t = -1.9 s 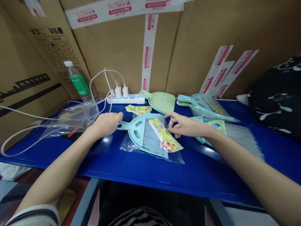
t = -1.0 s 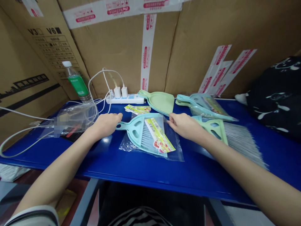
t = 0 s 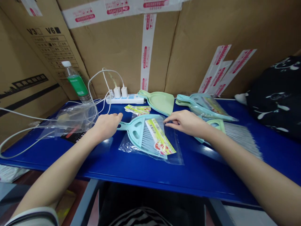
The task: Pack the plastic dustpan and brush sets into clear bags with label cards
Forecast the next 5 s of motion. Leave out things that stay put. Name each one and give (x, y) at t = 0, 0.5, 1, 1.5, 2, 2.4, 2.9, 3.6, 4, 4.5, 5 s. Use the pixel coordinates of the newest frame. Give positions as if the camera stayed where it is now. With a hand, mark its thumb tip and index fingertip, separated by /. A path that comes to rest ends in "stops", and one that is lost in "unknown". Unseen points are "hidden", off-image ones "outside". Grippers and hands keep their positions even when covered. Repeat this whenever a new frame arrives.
yellow printed label card: (160, 137) (160, 135) (158, 137) (159, 131) (154, 133) (151, 133) stops
right hand: (166, 124)/(163, 125) (163, 126)/(156, 120) (161, 131)/(149, 125) (161, 130)/(155, 123) (159, 129)/(156, 124) (158, 130)/(157, 125) (162, 124)/(159, 123) (165, 121)/(161, 122) (166, 123)/(160, 122) (166, 125)/(159, 121) (166, 126)/(160, 121)

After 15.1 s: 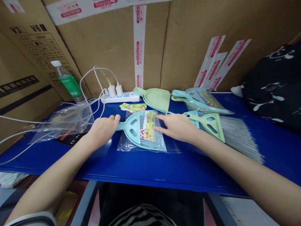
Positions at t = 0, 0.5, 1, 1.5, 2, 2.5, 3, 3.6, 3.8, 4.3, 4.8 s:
light blue dustpan and brush set: (142, 129) (143, 129) (143, 129) (142, 133) (143, 134) (143, 137) (145, 135) (147, 132) (149, 132) stops
clear plastic bag: (149, 133) (149, 132) (149, 133) (147, 138) (149, 140) (150, 144) (150, 142) (150, 140) stops
yellow printed label card: (149, 126) (151, 127) (151, 127) (149, 131) (150, 133) (150, 138) stops
left hand: (107, 123)/(113, 123) (107, 124)/(113, 123) (107, 124)/(114, 123) (110, 121)/(115, 121) (124, 128)/(130, 127) (126, 128)/(129, 128) (126, 128)/(134, 127) (130, 123)/(130, 125) (139, 148)/(140, 143) (120, 169)/(137, 161) (121, 148)/(123, 153)
right hand: (154, 126)/(155, 117) (157, 125)/(154, 116) (165, 118)/(161, 114) (168, 118)/(158, 115) (162, 118)/(163, 122) (173, 126)/(165, 125) (178, 126)/(169, 131) (176, 148)/(173, 138) (178, 150)/(175, 139) (178, 149)/(175, 140) (180, 152)/(175, 141)

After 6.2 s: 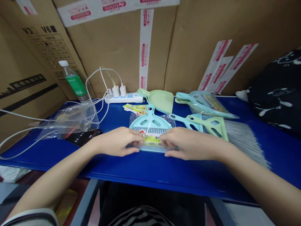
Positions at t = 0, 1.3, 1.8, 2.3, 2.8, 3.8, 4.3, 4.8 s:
left hand: (138, 149)/(138, 152) (140, 144)/(137, 149) (139, 140)/(138, 142) (139, 139)/(150, 142) (142, 142)/(152, 143) (127, 135)/(138, 142) (129, 136)/(126, 141) (127, 136)/(129, 135)
right hand: (168, 155)/(169, 153) (159, 145)/(161, 150) (161, 140)/(156, 137) (168, 137)/(156, 136) (155, 141)/(156, 145) (168, 140)/(175, 137) (177, 140)/(177, 138) (176, 140)/(175, 139)

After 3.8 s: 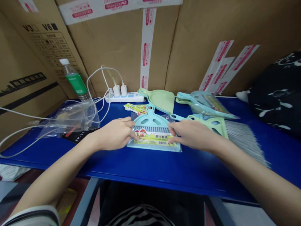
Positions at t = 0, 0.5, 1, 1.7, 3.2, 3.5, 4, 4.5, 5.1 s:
light blue dustpan and brush set: (152, 131) (152, 130) (152, 131) (152, 131) (153, 130) (152, 129) (153, 126) (153, 124) (152, 122)
clear plastic bag: (153, 132) (152, 131) (152, 132) (153, 132) (153, 132) (153, 130) (154, 128) (154, 126) (153, 124)
yellow printed label card: (154, 138) (154, 138) (154, 138) (154, 138) (154, 138) (156, 137) (159, 131) (159, 129) (158, 126)
left hand: (128, 135)/(139, 141) (130, 136)/(127, 141) (128, 136)/(130, 134) (128, 135)/(129, 135) (129, 134)/(130, 134) (132, 136)/(131, 137) (140, 141)/(137, 140) (139, 140)/(138, 139) (139, 139)/(138, 138)
right hand: (169, 139)/(176, 137) (178, 139)/(178, 138) (177, 140)/(176, 139) (176, 138)/(175, 137) (176, 139)/(171, 136) (177, 133)/(171, 133) (180, 121)/(169, 121) (175, 118)/(166, 115) (167, 113)/(166, 104)

